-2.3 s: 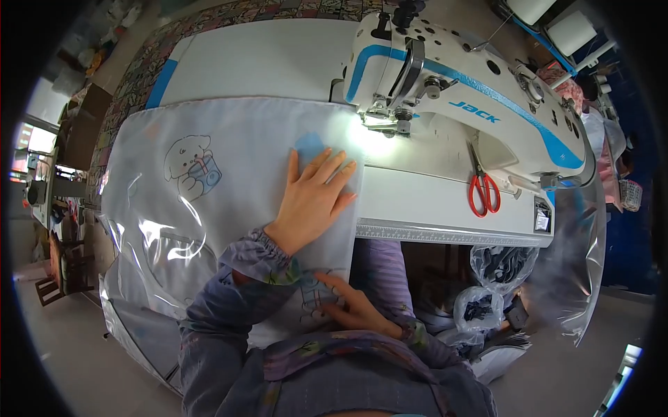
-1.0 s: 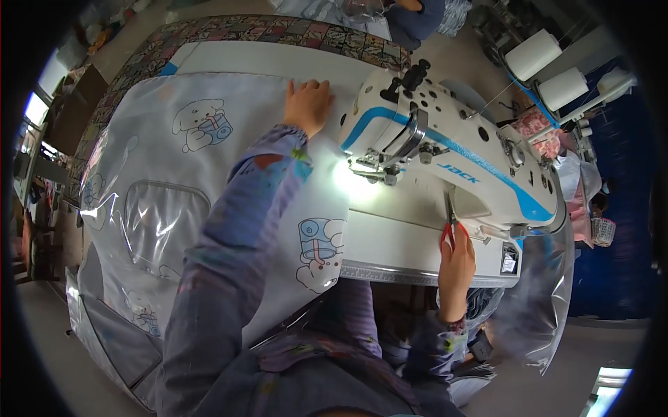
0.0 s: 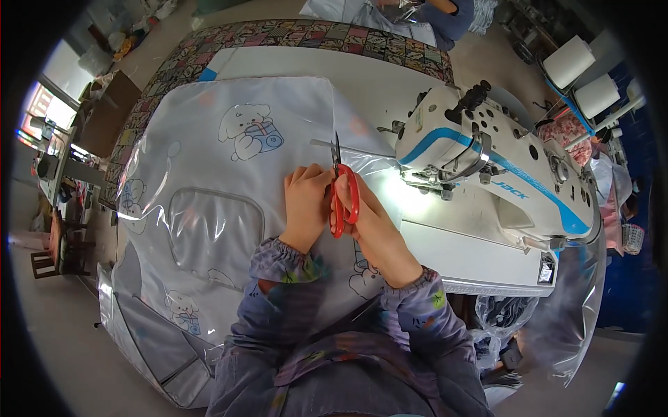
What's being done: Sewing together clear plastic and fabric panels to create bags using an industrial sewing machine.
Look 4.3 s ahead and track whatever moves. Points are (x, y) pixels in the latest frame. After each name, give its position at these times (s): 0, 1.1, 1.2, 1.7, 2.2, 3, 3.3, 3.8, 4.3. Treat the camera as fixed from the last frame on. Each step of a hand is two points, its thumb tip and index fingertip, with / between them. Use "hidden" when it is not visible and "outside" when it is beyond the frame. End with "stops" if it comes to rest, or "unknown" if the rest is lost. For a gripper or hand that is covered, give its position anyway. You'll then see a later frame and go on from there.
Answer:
gray printed fabric and clear plastic cover: (240, 198) (278, 213) (295, 222) (298, 213) (276, 233) (264, 235) (268, 232) (274, 232) (276, 235)
red-handled scissors: (341, 186) (468, 230) stops
dark gray fabric strap: hidden hidden hidden hidden (379, 342) (337, 234) (345, 229) (351, 151) (351, 151)
left hand: (336, 192)/(329, 187) (195, 132)/(191, 116) (260, 182)/(259, 164) (377, 268)/(386, 242) (386, 247)/(391, 233) (383, 261)/(376, 255) (376, 260)/(372, 252) (377, 267)/(384, 242) (379, 263)/(388, 232)
right hand: (344, 177)/(326, 178) (489, 304)/(487, 308) (493, 304)/(491, 310) (526, 304)/(524, 304) (366, 256)/(357, 237) (383, 229)/(393, 231) (395, 232)/(399, 236) (399, 272)/(400, 262) (363, 313)/(368, 279)

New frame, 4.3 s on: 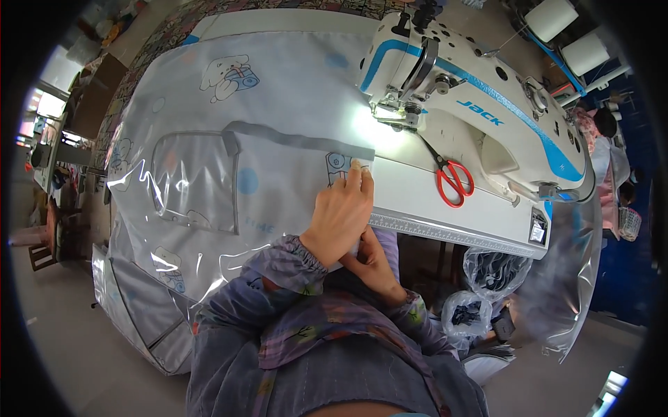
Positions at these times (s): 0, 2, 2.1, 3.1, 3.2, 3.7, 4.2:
gray printed fabric and clear plastic cover: (245, 172) (242, 155) (241, 157) (249, 181) (250, 171) (250, 161) (249, 157)
left hand: (354, 204)/(361, 171) (333, 243)/(343, 215) (331, 247)/(341, 219) (340, 232)/(350, 205) (346, 237)/(351, 208) (338, 235)/(353, 208) (340, 238)/(354, 209)
right hand: (338, 258)/(343, 223) (314, 258)/(322, 226) (312, 257)/(320, 225) (321, 288)/(329, 246) (323, 278)/(333, 238) (315, 275)/(325, 232) (316, 293)/(320, 250)

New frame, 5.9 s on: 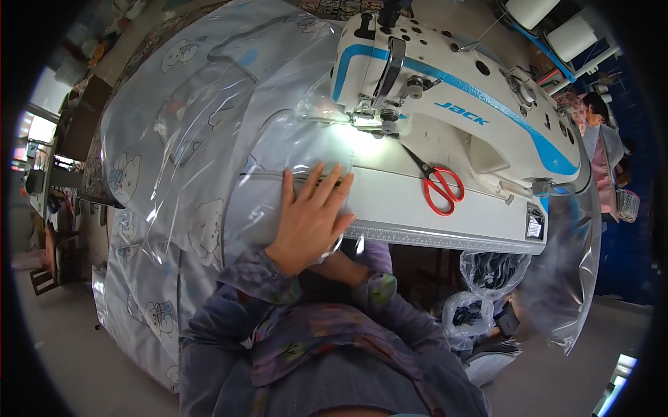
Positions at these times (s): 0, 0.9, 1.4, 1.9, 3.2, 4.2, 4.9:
gray printed fabric and clear plastic cover: (224, 172) (230, 161) (257, 187) (269, 194) (267, 190) (202, 139) (221, 151)
light gray fabric strap: hidden hidden hidden (408, 316) (423, 250) (186, 185) (347, 150)
left hand: (344, 213)/(344, 172) (320, 194)/(329, 155) (203, 81)/(219, 74) (182, 131)/(199, 112) (453, 224)/(455, 225) (375, 141)/(382, 131) (324, 176)/(331, 166)
right hand: (301, 265)/(294, 244) (345, 279)/(348, 239) (425, 304)/(421, 303) (430, 319)/(427, 327) (446, 227)/(440, 216) (285, 162)/(289, 163) (344, 142)/(352, 149)

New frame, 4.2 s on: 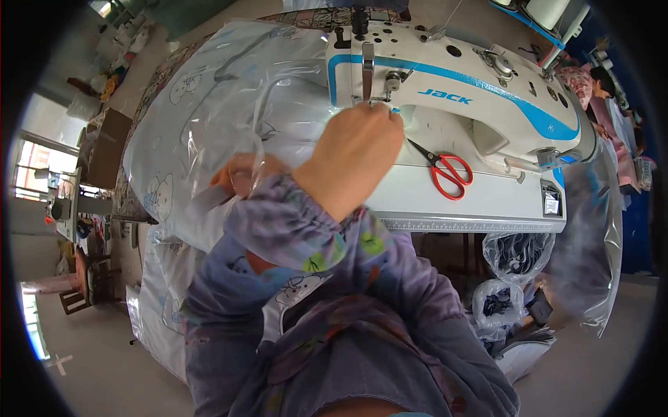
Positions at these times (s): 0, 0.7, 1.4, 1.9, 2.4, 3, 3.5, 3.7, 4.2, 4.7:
gray printed fabric and clear plastic cover: (224, 151) (241, 159) (244, 162) (240, 159) (237, 153) (247, 145) (258, 145) (246, 148) (256, 184) (268, 220)
light gray fabric strap: (214, 196) (357, 150) (354, 151) (354, 148) hidden hidden hidden hidden hidden hidden
left hand: (374, 136)/(379, 126) (338, 176)/(343, 166) (340, 172)/(353, 156) (343, 171)/(356, 154) (346, 156)/(355, 142) (345, 157)/(354, 149) (269, 234)/(267, 227) (259, 224)/(258, 216) (166, 215)/(166, 213) (222, 265)/(210, 266)
right hand: (302, 167)/(306, 168) (354, 144)/(363, 149) (371, 173)/(380, 156) (356, 176)/(358, 149) (359, 160)/(360, 139) (398, 129)/(402, 131) (420, 203)/(421, 199) (318, 271)/(325, 277) (338, 286)/(322, 271) (449, 244)/(449, 229)

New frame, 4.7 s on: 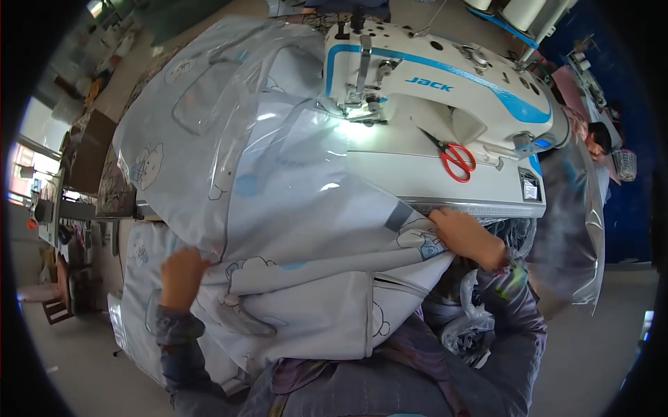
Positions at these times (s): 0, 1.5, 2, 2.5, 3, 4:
gray printed fabric and clear plastic cover: (266, 198) (255, 189) (253, 192) (236, 202) (224, 207) (225, 215)
red-handled scissors: (449, 154) (419, 178) (387, 174) (331, 179) (271, 188) (255, 195)
left hand: (210, 258)/(198, 260) (343, 186)/(356, 188) (348, 182)/(361, 186) (361, 193)/(379, 197) (368, 202)/(387, 204) (337, 232)/(354, 237)
right hand: (436, 229)/(434, 216) (423, 186)/(402, 173) (391, 188)/(376, 187) (336, 196)/(320, 186) (270, 208)/(265, 195) (246, 211)/(261, 204)

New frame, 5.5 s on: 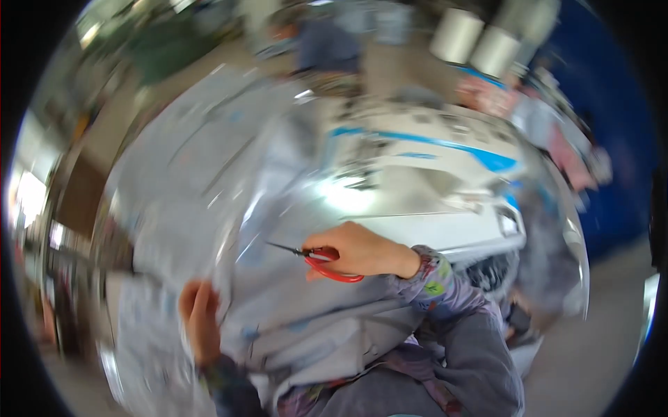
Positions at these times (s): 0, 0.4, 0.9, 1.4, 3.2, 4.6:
gray printed fabric and clear plastic cover: (240, 240) (294, 217) (270, 215) (265, 211) (255, 231) (272, 206)
red-handled scissors: (318, 259) (430, 202) (430, 202) (433, 201) (440, 211) (440, 211)
left hand: (207, 282)/(213, 285) (365, 266)/(367, 262) (319, 253)/(324, 223) (314, 237)/(322, 223) (325, 219)/(333, 210) (307, 203)/(322, 187)
right hand: (318, 272)/(313, 254) (396, 260)/(389, 240) (427, 314)/(429, 312) (402, 219)/(401, 202) (354, 231)/(343, 222) (339, 222)/(341, 213)

